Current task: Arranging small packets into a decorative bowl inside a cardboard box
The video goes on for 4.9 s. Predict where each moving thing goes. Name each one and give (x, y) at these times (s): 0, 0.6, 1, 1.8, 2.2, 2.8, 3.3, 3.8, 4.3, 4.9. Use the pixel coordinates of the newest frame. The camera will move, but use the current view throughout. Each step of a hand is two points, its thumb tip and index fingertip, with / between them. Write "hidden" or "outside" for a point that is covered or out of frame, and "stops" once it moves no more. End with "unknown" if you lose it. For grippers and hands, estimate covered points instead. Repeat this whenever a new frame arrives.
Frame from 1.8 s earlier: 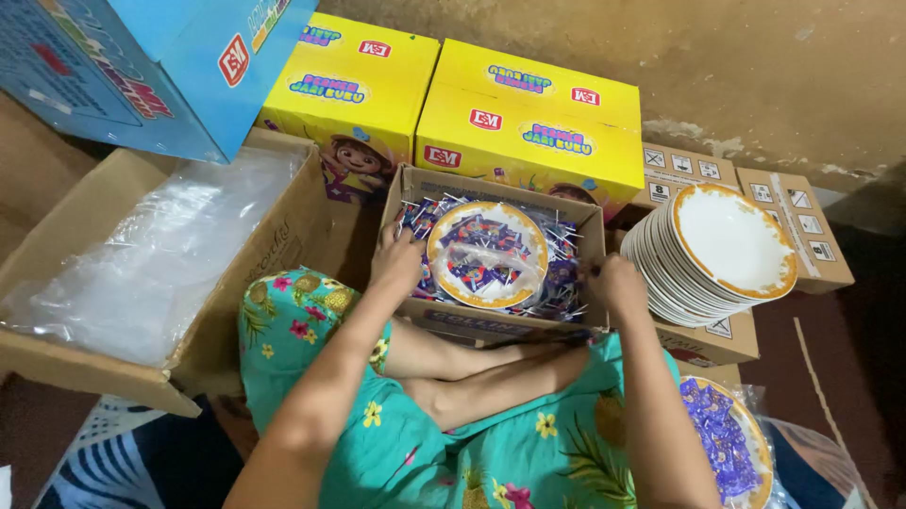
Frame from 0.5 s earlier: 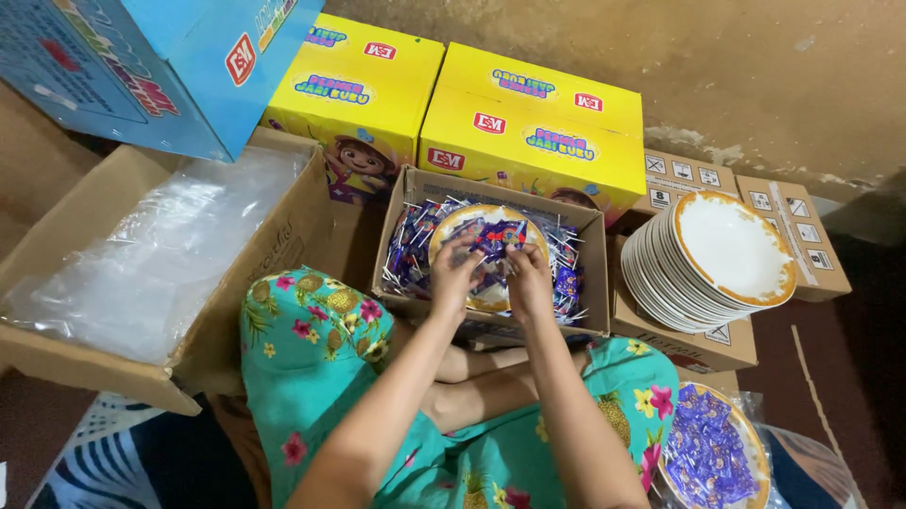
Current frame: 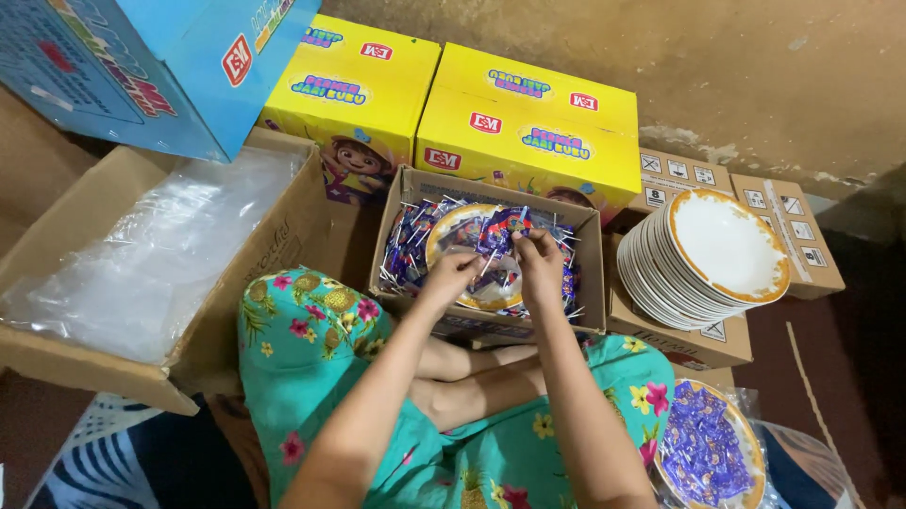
bunch of purple lollipop packets: (501, 230) (495, 233) (488, 228) (487, 234) (488, 232) (484, 233) (483, 240) (478, 247) (473, 249) (485, 291)
left hand: (484, 261)/(487, 260) (490, 265)/(487, 255) (479, 257)/(476, 247) (489, 274)/(482, 265) (487, 274)/(479, 262) (491, 269)/(483, 259) (491, 285)/(469, 254) (488, 256)/(474, 225) (482, 239)/(468, 223) (456, 270)/(451, 242)
right hand: (515, 236)/(522, 239) (521, 240)/(527, 245) (520, 236)/(529, 241) (506, 246)/(513, 251) (507, 246)/(515, 247) (489, 255)/(487, 257) (484, 266)/(486, 271) (492, 274)/(488, 273) (495, 276)/(494, 278) (519, 312)/(520, 315)

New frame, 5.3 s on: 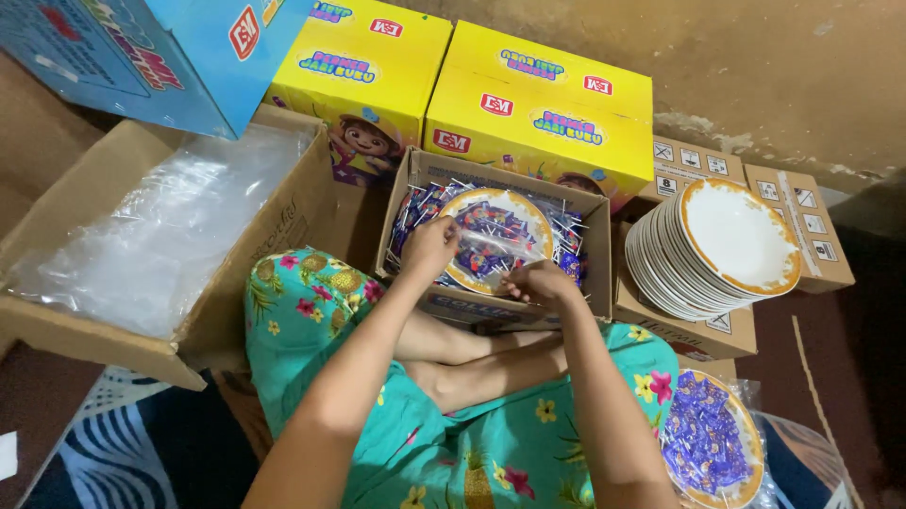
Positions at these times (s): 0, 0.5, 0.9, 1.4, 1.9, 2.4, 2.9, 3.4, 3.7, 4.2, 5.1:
bunch of purple lollipop packets: hidden hidden hidden hidden hidden hidden hidden hidden (468, 223) (489, 224) (509, 210)
left hand: (456, 240)/(458, 236) (430, 214)/(430, 217) (423, 241)/(429, 242) (415, 246)/(424, 241) (432, 268)/(427, 260) (428, 263)/(421, 254) (410, 214)/(404, 216) (433, 227)/(438, 225) (442, 238)/(451, 233) (475, 242)/(476, 232) (490, 248)/(490, 238)
right hand: (503, 276)/(503, 282) (491, 268)/(491, 266) (563, 259)/(561, 257) (561, 280)/(563, 271) (548, 294)/(567, 255) (550, 277)/(555, 270) (590, 256)/(595, 256) (582, 262)/(593, 249) (578, 261)/(580, 253) (554, 249)/(559, 240) (524, 231)/(528, 222)

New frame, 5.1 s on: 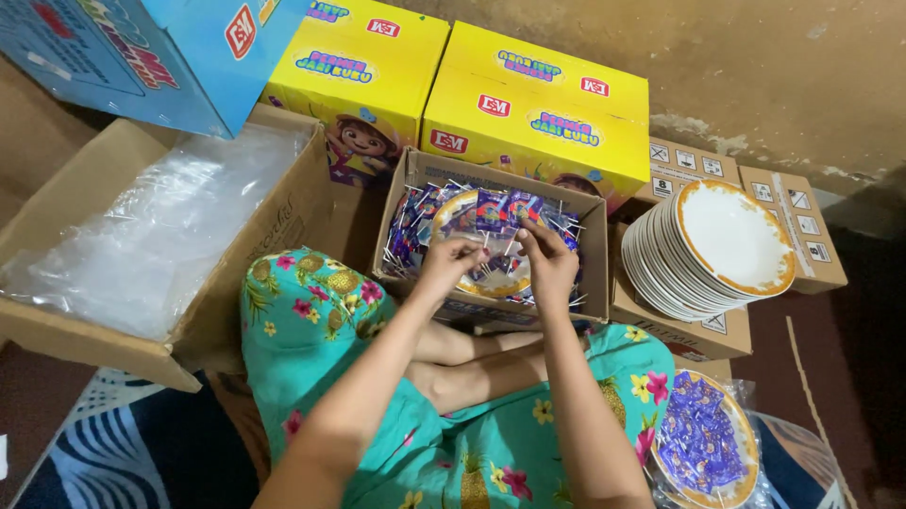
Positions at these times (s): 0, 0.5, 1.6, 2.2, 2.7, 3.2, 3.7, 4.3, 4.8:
bunch of purple lollipop packets: (504, 212) (495, 211) (424, 204) (432, 206) (428, 197) (480, 210) (489, 212) (496, 217) (505, 230)
left hand: (485, 250)/(485, 240) (481, 251)/(480, 244) (420, 236)/(420, 230) (409, 236)/(414, 231) (418, 235)/(420, 230) (466, 244)/(467, 238) (473, 245)/(474, 239) (484, 258)/(482, 247) (487, 267)/(484, 252)
right hand: (519, 233)/(523, 224) (501, 241)/(507, 224) (455, 235)/(442, 209) (435, 242)/(445, 241) (513, 235)/(507, 238) (472, 262)/(472, 263) (479, 245)/(484, 248) (489, 248)/(493, 252) (528, 226)/(537, 207)

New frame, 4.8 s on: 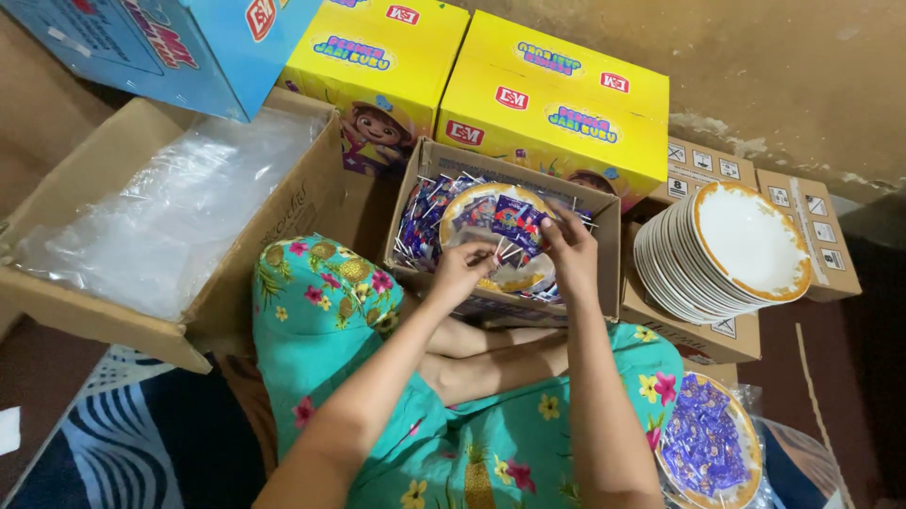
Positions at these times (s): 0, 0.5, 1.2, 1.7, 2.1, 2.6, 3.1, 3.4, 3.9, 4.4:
bunch of purple lollipop packets: (518, 223) (524, 230) (506, 269) (498, 265) stops
left hand: (499, 260)/(496, 246) (500, 262)/(498, 251) (470, 278)/(472, 274) (471, 278)/(468, 273) (489, 264)/(487, 259) (489, 273)/(483, 271) (510, 278)/(515, 273) (465, 217)/(465, 225) (425, 241)/(428, 238) (430, 256)/(431, 254)
right hand: (543, 220)/(553, 202) (543, 225)/(545, 215) (584, 235)/(584, 230) (577, 256)/(582, 247) (572, 261)/(579, 251) (585, 266)/(585, 253) (568, 264)/(566, 253) (564, 283)/(559, 261) (583, 260)/(595, 261) (577, 263)/(588, 264)

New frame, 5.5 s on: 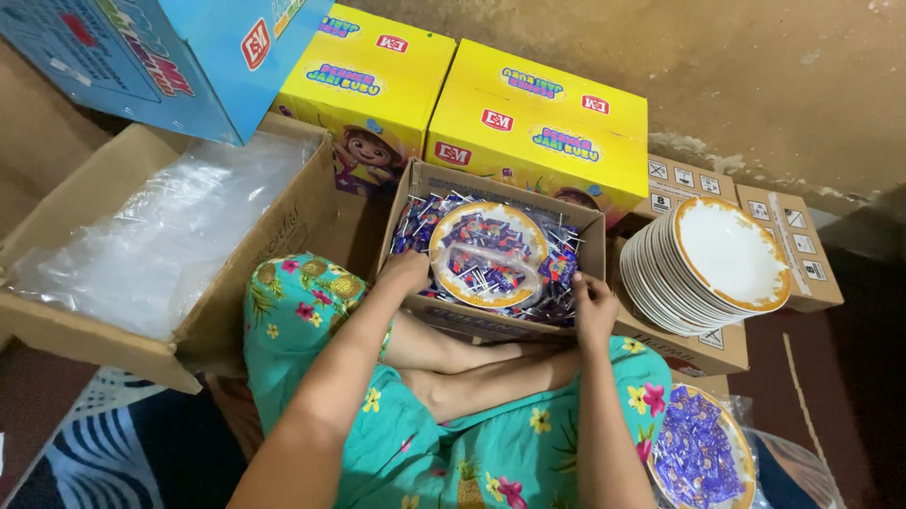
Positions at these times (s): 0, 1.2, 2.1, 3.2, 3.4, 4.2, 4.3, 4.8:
left hand: (427, 280)/(422, 275) (465, 261)/(460, 225) (483, 270)/(477, 258) (486, 271)/(483, 271) (484, 278)/(482, 278) (468, 264)/(473, 267) stops
right hand: (576, 272)/(577, 271) (501, 262)/(498, 257) (488, 258)/(489, 253) (494, 259)/(494, 255) (489, 264)/(491, 260) (562, 272)/(565, 273) (552, 289)/(552, 285) (571, 274)/(578, 269)

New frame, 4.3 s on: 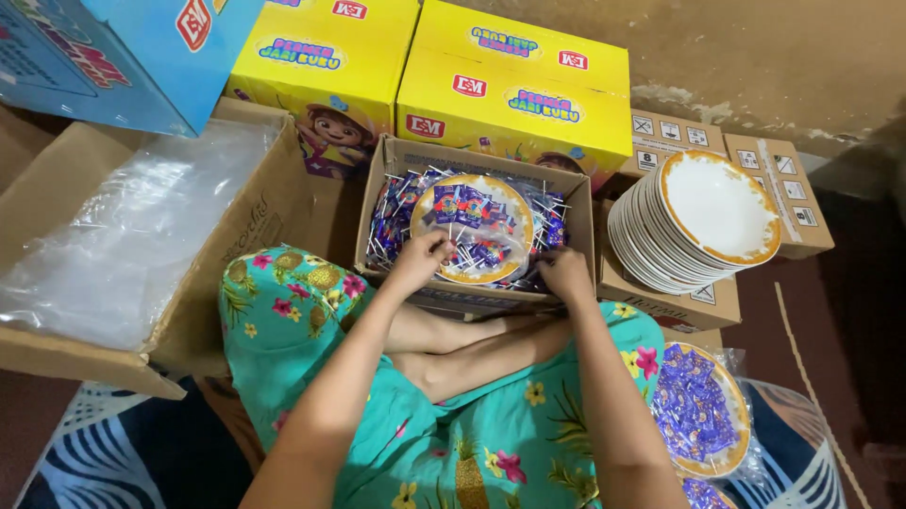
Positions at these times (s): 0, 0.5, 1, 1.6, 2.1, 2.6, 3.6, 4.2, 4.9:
bunch of purple lollipop packets: (466, 208) (467, 211) (469, 213) (470, 217) (478, 265) (478, 257) stops
left hand: (449, 244)/(454, 245) (451, 245)/(458, 246) (454, 247)/(460, 249) (452, 247)/(456, 249) (447, 277)/(447, 283) (450, 266)/(451, 275) (438, 243)/(444, 251) (394, 230)/(401, 216) (392, 226)/(400, 215)
right hand: (539, 261)/(538, 256) (556, 244)/(563, 238) (514, 251)/(519, 237) (486, 242)/(498, 229) (558, 245)/(561, 239) (552, 247)/(553, 241) (564, 248)/(563, 240) (516, 270)/(531, 242) (563, 244)/(565, 240)

